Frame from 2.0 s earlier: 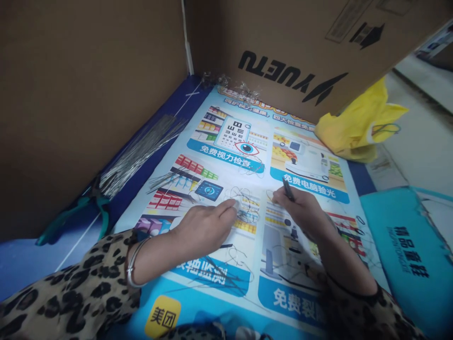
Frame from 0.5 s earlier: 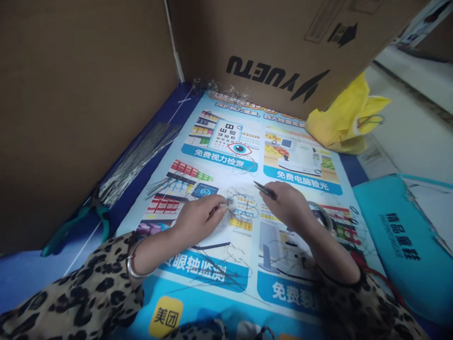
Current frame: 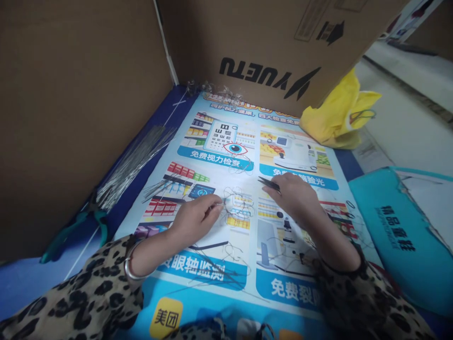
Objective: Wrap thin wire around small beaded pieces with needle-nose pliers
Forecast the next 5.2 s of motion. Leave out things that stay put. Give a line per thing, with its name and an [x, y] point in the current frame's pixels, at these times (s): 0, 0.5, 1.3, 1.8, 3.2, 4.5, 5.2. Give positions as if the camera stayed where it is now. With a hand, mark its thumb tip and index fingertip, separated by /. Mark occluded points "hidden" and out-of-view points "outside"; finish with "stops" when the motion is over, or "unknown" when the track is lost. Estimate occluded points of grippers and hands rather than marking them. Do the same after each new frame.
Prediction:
small beaded wire piece: [229, 201] [228, 200] [247, 197] [247, 197] [240, 198] [244, 201] [240, 200]
left hand: [219, 208]/[222, 205] [216, 200]/[220, 198] [241, 196]/[241, 199] [241, 196]/[241, 200] [234, 192]/[234, 196] stops
right hand: [266, 188]/[273, 184] [256, 200]/[258, 201] [258, 197]/[254, 197] [257, 194]/[251, 200] [254, 202]/[244, 196] [253, 203]/[247, 199] [247, 198]/[241, 201]

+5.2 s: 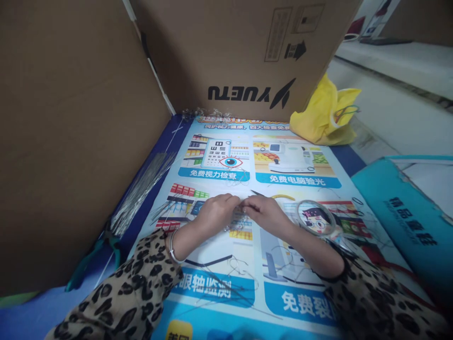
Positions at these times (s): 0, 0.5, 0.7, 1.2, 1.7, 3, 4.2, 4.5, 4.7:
left hand: [232, 207]/[235, 207] [231, 204]/[235, 206] [231, 203]/[236, 206] [232, 206]/[236, 208] [233, 206]/[236, 207] [224, 206]/[223, 208] [230, 208]/[233, 211] [227, 208]/[232, 214] [227, 209]/[231, 215]

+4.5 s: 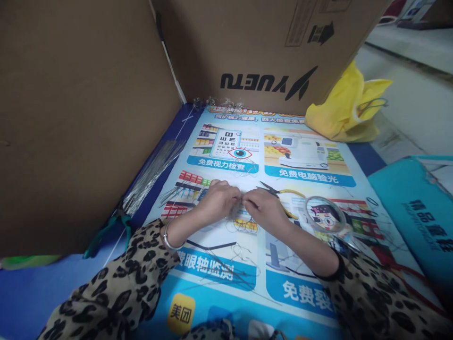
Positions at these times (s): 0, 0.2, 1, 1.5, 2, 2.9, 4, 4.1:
left hand: [234, 198]/[239, 203] [234, 198]/[237, 205] [236, 202]/[235, 200] [229, 193]/[234, 188] [232, 216]/[235, 209] [222, 216]/[235, 218] [225, 215]/[236, 216] [226, 214]/[234, 213]
right hand: [247, 200]/[243, 207] [246, 200]/[244, 207] [246, 199]/[244, 203] [263, 185]/[254, 188] [258, 188]/[253, 192] [243, 203]/[244, 193] [248, 192]/[246, 191] [250, 190]/[247, 191]

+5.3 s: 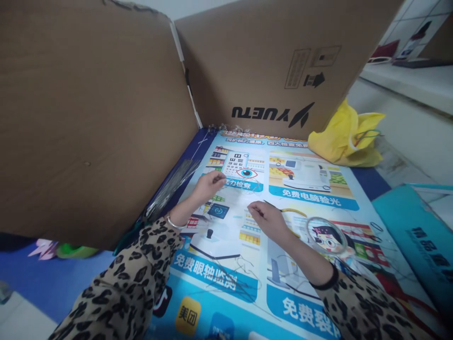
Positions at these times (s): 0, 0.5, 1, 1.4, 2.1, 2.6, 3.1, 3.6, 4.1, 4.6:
left hand: [225, 182]/[226, 182] [224, 205]/[225, 200] [229, 292]/[240, 272] [232, 269]/[237, 259] [226, 257]/[231, 259] [230, 263]/[235, 268] [229, 265]/[229, 269] [228, 267]/[228, 272] [228, 282]/[227, 286] [228, 290]/[225, 292]
right hand: [252, 209]/[249, 211] [251, 210]/[248, 212] [251, 211]/[247, 213] [250, 212]/[247, 213] [253, 202]/[252, 203] [247, 268]/[242, 254] [252, 244]/[253, 246] [251, 248]/[256, 243] [251, 257]/[263, 250] [252, 251]/[264, 251]

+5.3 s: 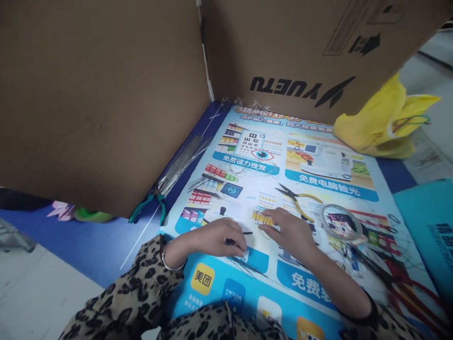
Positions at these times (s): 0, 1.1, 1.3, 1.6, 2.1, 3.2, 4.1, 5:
short thin silver wire: hidden hidden hidden hidden hidden hidden [375, 241] [309, 222]
left hand: [245, 254]/[246, 253] [221, 201]/[226, 192] [219, 200]/[222, 191] [222, 199]/[222, 194] [221, 197]/[219, 190] [222, 198]/[220, 193] [223, 199]/[222, 196] [286, 220]/[291, 214]
right hand: [262, 223]/[263, 214] [263, 225]/[261, 212] [260, 227]/[257, 214] [258, 232]/[255, 219] [355, 231]/[354, 239] [381, 266]/[378, 270] [384, 248]/[378, 253] [325, 234]/[312, 224]

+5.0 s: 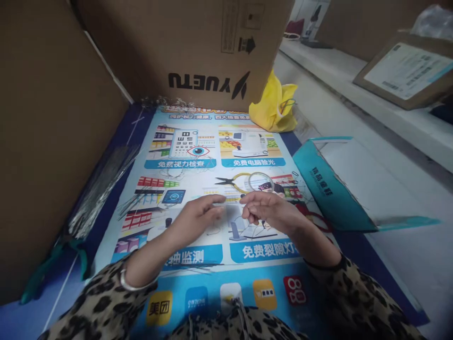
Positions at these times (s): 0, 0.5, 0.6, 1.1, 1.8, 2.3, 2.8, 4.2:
short thin silver wire: [239, 202] [232, 210] [233, 212] [230, 210] [228, 202] [228, 202] [230, 203] [225, 204]
left hand: [220, 209]/[226, 201] [231, 207]/[237, 202] [232, 209]/[239, 209] [225, 209]/[226, 214] [226, 204]/[223, 209] [227, 202]/[224, 209] [230, 202]/[225, 208] [225, 199]/[221, 205]
right hand: [250, 208]/[243, 203] [241, 219]/[233, 217] [243, 219]/[234, 218] [232, 215]/[233, 216] [230, 205]/[233, 208] [230, 203]/[233, 206] [230, 201]/[233, 204] [228, 204]/[232, 208]

